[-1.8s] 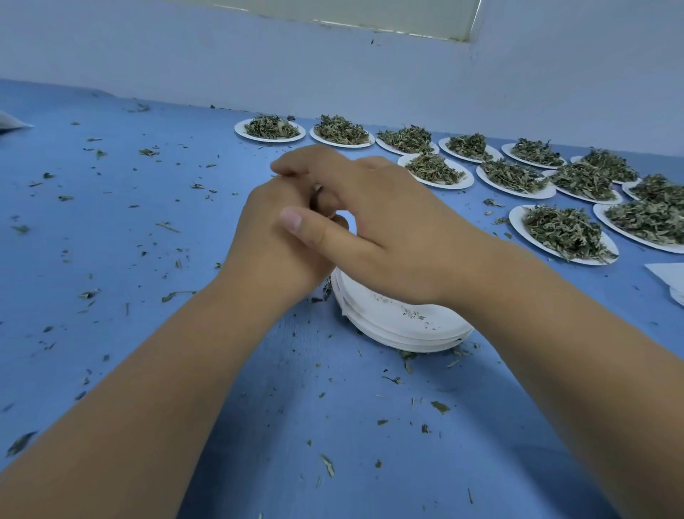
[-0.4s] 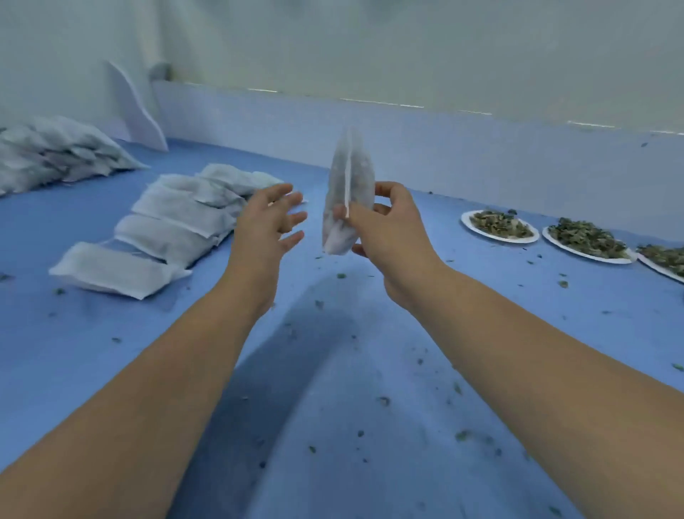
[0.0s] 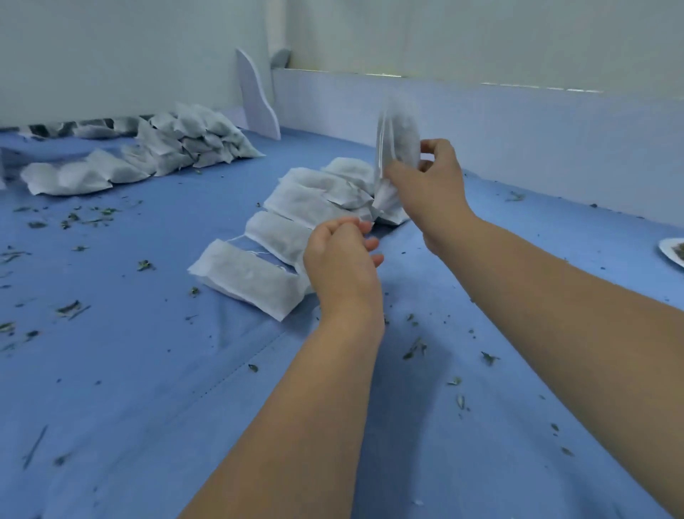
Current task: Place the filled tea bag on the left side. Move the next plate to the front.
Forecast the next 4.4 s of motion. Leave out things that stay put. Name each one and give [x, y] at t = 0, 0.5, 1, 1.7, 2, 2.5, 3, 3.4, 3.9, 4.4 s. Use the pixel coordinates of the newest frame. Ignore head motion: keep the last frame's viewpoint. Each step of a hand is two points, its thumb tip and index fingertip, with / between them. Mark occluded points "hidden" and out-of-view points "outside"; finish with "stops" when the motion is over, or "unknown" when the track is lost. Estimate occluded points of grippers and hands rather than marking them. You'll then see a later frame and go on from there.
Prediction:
white drawstring tea bag: [397, 150] [333, 163] [329, 164] [329, 164] hidden hidden hidden hidden hidden hidden
left hand: [357, 245]/[366, 225] [365, 249]/[374, 228] [368, 241]/[377, 229] outside unknown
right hand: [388, 155]/[409, 149] [345, 169]/[340, 154] [334, 156]/[343, 137] outside unknown

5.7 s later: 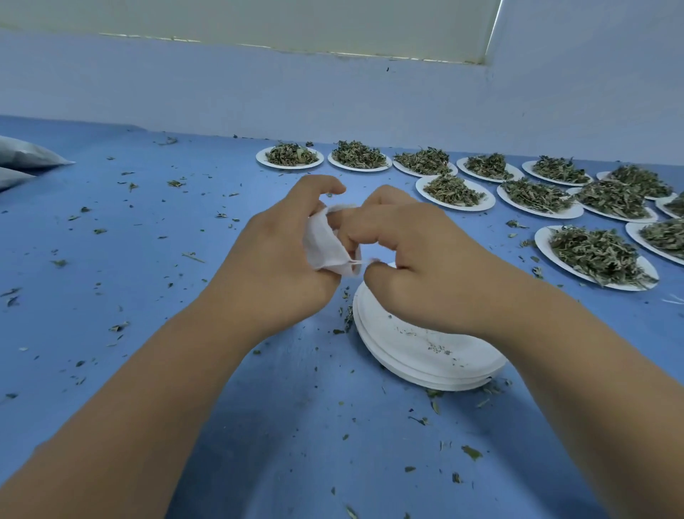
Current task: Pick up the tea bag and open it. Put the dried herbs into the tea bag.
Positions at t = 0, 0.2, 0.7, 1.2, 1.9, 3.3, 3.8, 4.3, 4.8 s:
white drawstring tea bag: [328, 242] [331, 227] [333, 245] [337, 248] [336, 243] [334, 255] [348, 255] [399, 264] [405, 266]
white paper plate: [455, 194] [452, 193] [444, 191] [440, 193] [441, 226] [431, 296] [437, 319] stops
pile of dried herbs: [453, 189] [450, 189] [442, 187] [441, 189] [438, 222] [428, 288] [412, 288] [460, 265] [464, 275]
left hand: [343, 259]/[344, 193] [317, 250]/[334, 189] [319, 262]/[325, 208] [325, 266]/[331, 212] [317, 263]/[336, 197] [325, 268]/[342, 216] [328, 272]/[355, 214] [368, 268]/[403, 221] [394, 280]/[408, 229]
right hand: [376, 272]/[345, 275] [432, 190]/[408, 188] [452, 205]/[456, 208] [463, 209]/[458, 220] [484, 236]/[475, 243] [490, 272]/[485, 275] [401, 311]/[388, 269] [431, 266]/[425, 255] [441, 277]/[433, 271]

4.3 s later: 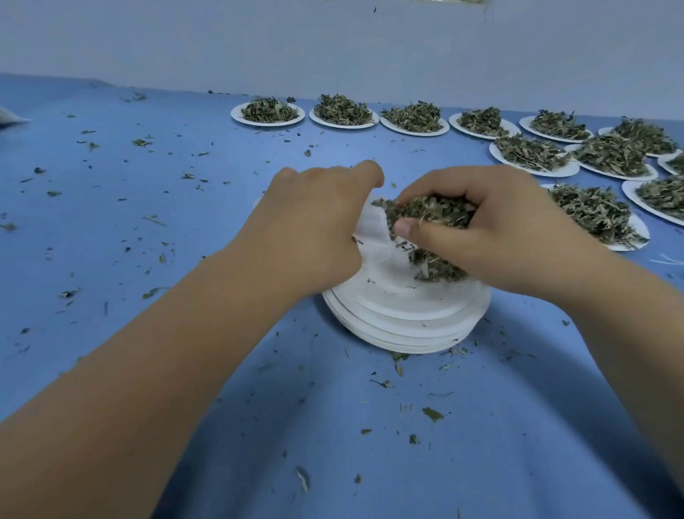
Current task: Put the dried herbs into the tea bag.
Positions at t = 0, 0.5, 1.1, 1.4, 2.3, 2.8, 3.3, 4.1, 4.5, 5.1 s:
white drawstring tea bag: [370, 223] [376, 225] [391, 240] [401, 246] [401, 250] [399, 253] [404, 260] [382, 179] [400, 186] [373, 208]
pile of dried herbs: [433, 223] [438, 233] [437, 231] [435, 238] [429, 263] [431, 271] [433, 284] [436, 278] [436, 278] [433, 266]
left hand: [336, 228]/[375, 175] [363, 240]/[380, 184] [398, 251]/[412, 186] [393, 254]/[412, 195] [389, 256]/[424, 172] [383, 259]/[428, 163] [385, 257]/[454, 135] [375, 187]/[367, 177] [390, 193]/[390, 177] [357, 171]/[357, 157]
right hand: [398, 223]/[393, 210] [411, 235]/[403, 229] [400, 239]/[407, 219] [416, 243]/[402, 222] [418, 240]/[395, 229] [417, 246]/[400, 226] [395, 231]/[402, 196] [376, 181]/[382, 170] [397, 192]/[402, 182] [393, 287]/[392, 232]

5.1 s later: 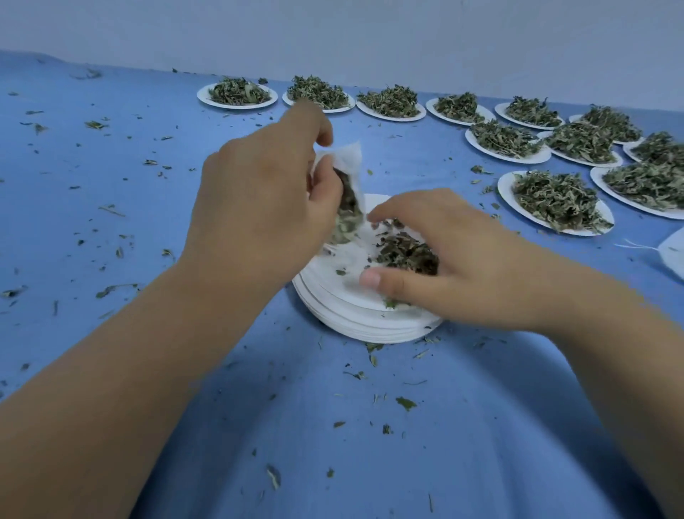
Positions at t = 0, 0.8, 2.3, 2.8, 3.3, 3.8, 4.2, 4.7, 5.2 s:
white drawstring tea bag: [344, 195] [305, 213] [315, 171] [328, 192] [330, 205] [344, 224] [351, 157] [370, 169] [347, 177]
pile of dried herbs: [406, 255] [389, 280] [333, 148] [352, 188] [358, 170] [364, 152] [368, 136] [358, 159] [349, 179]
left hand: [326, 155]/[326, 141] [281, 185]/[324, 142] [339, 187]/[325, 169] [345, 207]/[337, 176] [353, 227]/[328, 214] [356, 222]/[364, 189] [321, 171]/[340, 119] [360, 168]/[367, 171] [323, 170]/[324, 167]
right hand: [365, 277]/[366, 220] [352, 277]/[361, 277] [339, 109]/[334, 133] [327, 152]/[339, 179] [342, 205]/[337, 199] [343, 219]/[331, 205] [361, 142]/[363, 133] [358, 177]/[374, 171] [342, 194]/[353, 150]

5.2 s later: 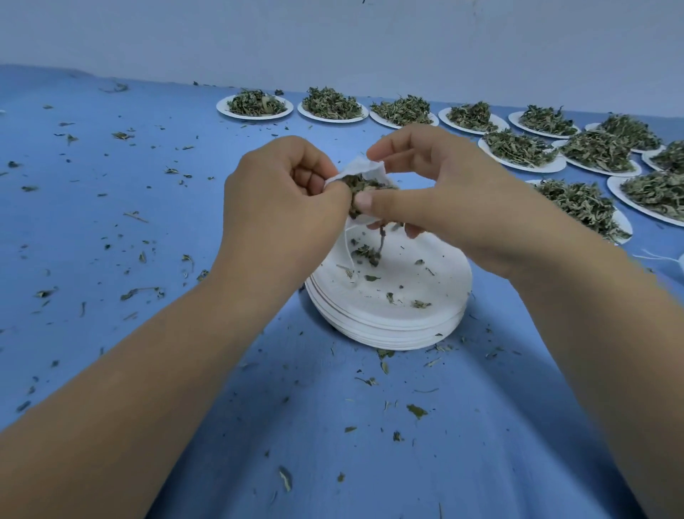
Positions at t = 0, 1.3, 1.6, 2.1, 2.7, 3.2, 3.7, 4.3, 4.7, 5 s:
white drawstring tea bag: [361, 187] [352, 222] [334, 220] [303, 222] [294, 201] [333, 217] [332, 218] [336, 218] [306, 197] [116, 123]
pile of dried herbs: [363, 189] [345, 240] [335, 235] [315, 202] hidden hidden hidden hidden hidden hidden
left hand: [339, 181]/[340, 177] [342, 190]/[350, 192] [291, 243]/[363, 193] [308, 241]/[302, 228] [312, 225]/[305, 216] [343, 240]/[325, 229] [341, 241]/[322, 236] [337, 237]/[326, 230] [304, 212]/[291, 211] [121, 145]/[108, 148]
right hand: [356, 203]/[367, 161] [397, 294]/[364, 285] [396, 275]/[380, 274] [330, 214]/[334, 208] [321, 208]/[305, 179] [370, 303]/[344, 284] [440, 335]/[404, 336] [423, 291]/[408, 296] [336, 172]/[321, 146] [143, 97]/[89, 31]

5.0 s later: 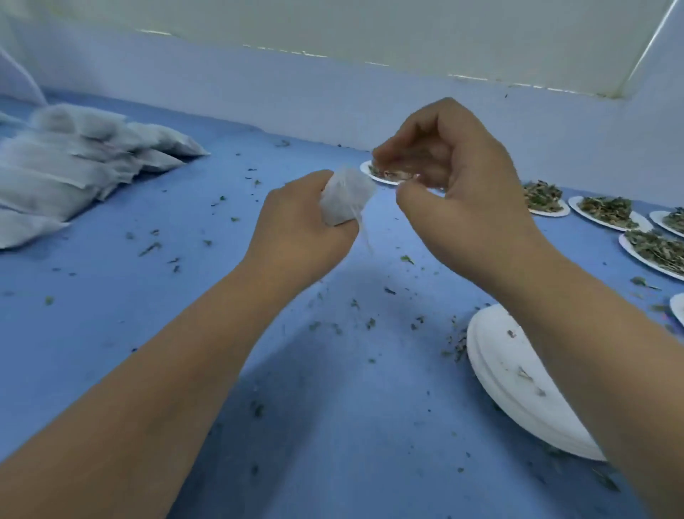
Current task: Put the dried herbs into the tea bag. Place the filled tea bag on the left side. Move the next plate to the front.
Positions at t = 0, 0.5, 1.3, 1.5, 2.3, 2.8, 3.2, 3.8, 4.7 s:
white drawstring tea bag: [346, 196] [86, 141] outside outside hidden hidden hidden hidden hidden
paper plate of dried herbs: [678, 308] [678, 308] [678, 308] [678, 308] [678, 308] [640, 321] [631, 317] [608, 301] [461, 306]
left hand: [349, 214]/[340, 214] [86, 115]/[102, 128] [50, 142]/[38, 111] [208, 147]/[214, 122] outside outside outside/[657, 300] [677, 282]/outside [492, 278]/[497, 278]
right hand: [407, 194]/[393, 151] [97, 177]/[118, 151] [71, 170]/[80, 173] [220, 178]/[209, 149] outside outside outside outside [681, 355]/[650, 343]

